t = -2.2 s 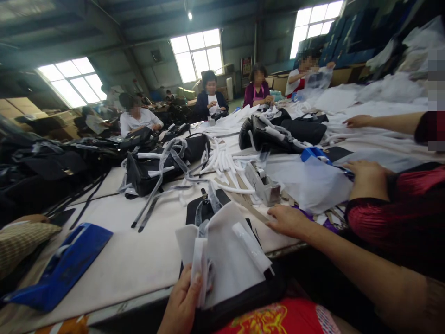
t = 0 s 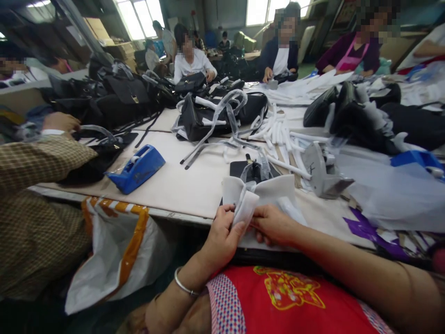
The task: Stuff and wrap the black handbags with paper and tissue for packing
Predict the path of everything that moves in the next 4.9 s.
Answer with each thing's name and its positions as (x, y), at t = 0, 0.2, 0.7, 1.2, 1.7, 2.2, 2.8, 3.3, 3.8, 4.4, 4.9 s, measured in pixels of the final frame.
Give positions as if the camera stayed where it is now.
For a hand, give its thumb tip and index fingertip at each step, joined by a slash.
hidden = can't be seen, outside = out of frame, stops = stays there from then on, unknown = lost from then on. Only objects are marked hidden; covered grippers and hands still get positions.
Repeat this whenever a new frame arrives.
black handbag with white foam wrap: (259, 206) (255, 206) (248, 209) (251, 210) (253, 208) (253, 208) (254, 213) (253, 214) (253, 212) (253, 209) (261, 205)
paper strip: (246, 210) (254, 224) (239, 217) (242, 216) (243, 215) (248, 222) (231, 216) (232, 214) (233, 217) (234, 221) (241, 217)
left hand: (243, 223)/(245, 225) (242, 227)/(246, 227) (236, 225)/(235, 227) (240, 225)/(236, 220) (240, 227)/(237, 229) (236, 222)/(236, 224) (238, 227)/(243, 221) (244, 224)/(243, 228) (241, 222)/(241, 224) (240, 227)/(243, 227) (246, 220)/(248, 224)
right hand: (245, 223)/(247, 230) (243, 222)/(244, 222) (237, 228)/(233, 217) (235, 222)/(240, 220) (246, 225)/(253, 233) (254, 240)/(244, 222) (233, 221)/(237, 226) (238, 217)/(229, 216) (234, 220)/(238, 223) (243, 229)/(235, 226) (248, 225)/(244, 219)

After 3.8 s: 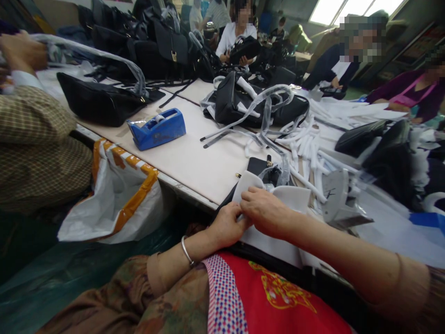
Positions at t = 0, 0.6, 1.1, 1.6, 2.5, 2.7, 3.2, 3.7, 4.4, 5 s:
left hand: (253, 219)/(251, 220) (252, 223)/(254, 224) (261, 219)/(258, 222) (265, 221)/(257, 220) (257, 220)/(255, 223) (257, 220)/(257, 223) (250, 221)/(252, 219) (251, 220)/(252, 223) (254, 218)/(254, 218) (255, 215)/(255, 217)
right hand: (246, 214)/(248, 218) (254, 226)/(246, 220) (262, 224)/(258, 217) (370, 202)/(364, 204) (360, 226)/(357, 233) (314, 228)/(309, 234) (255, 218)/(255, 229) (251, 213)/(259, 225) (257, 221)/(260, 224) (257, 219)/(260, 228)

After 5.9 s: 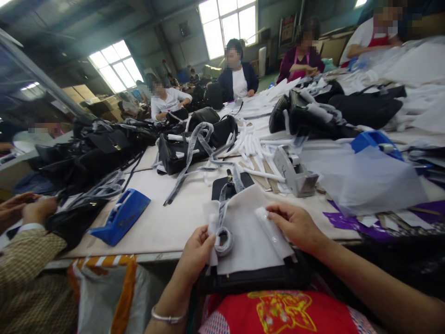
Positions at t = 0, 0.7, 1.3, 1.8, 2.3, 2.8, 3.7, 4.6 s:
plastic-wrapped bag strap: (236, 179) (236, 175) (241, 168) (261, 142) (334, 186) (259, 204) (256, 193) (259, 198)
paper strip: (212, 232) (214, 242) (214, 242) (214, 242) (214, 242) hidden hidden hidden
left hand: (216, 234)/(217, 228) (237, 171)/(237, 173) (243, 175)/(237, 178) (236, 178)/(235, 181) (227, 176)/(225, 178) (269, 202)/(276, 214) (266, 183)/(268, 185) (280, 212)/(277, 223)
right hand: (270, 215)/(264, 213) (264, 210)/(258, 209) (255, 171)/(253, 167) (274, 123)/(271, 116) (328, 181)/(315, 172) (249, 187)/(241, 176) (256, 199)/(266, 216) (276, 215)/(284, 235)

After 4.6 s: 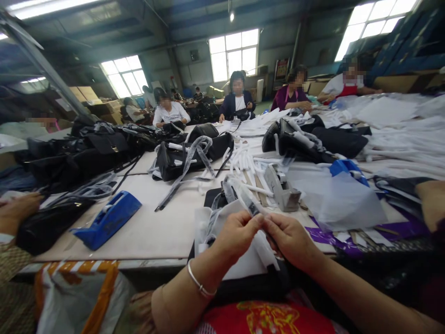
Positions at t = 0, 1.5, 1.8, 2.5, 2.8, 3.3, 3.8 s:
plastic-wrapped bag strap: (249, 204) hidden (236, 213) (241, 206) (243, 208) (239, 204) (246, 212)

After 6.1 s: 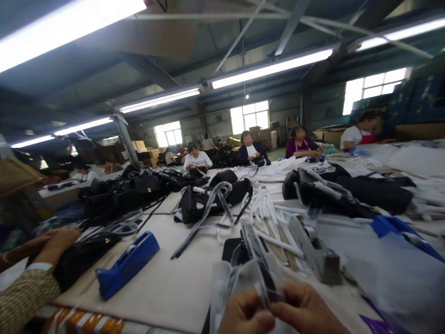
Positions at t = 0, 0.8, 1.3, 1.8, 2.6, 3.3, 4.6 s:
plastic-wrapped bag strap: hidden (269, 274) (260, 273) (271, 294) (265, 278) (260, 274) (257, 274)

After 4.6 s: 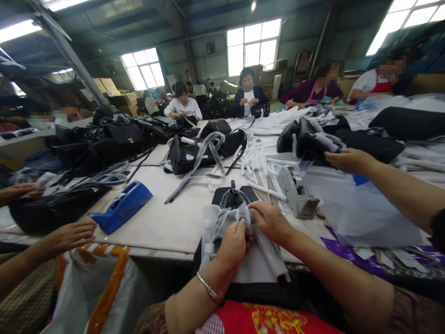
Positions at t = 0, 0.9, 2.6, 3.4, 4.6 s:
black handbag with white foam wrap: (241, 249) (240, 243) (230, 250) (215, 252) (220, 249)
plastic-wrapped bag strap: (243, 217) (243, 219) (236, 231) (235, 233) (235, 236)
right hand: (253, 211)/(249, 213) (248, 227)/(249, 233) (244, 254)/(253, 263) (241, 257)/(252, 272) (267, 193)/(269, 197)

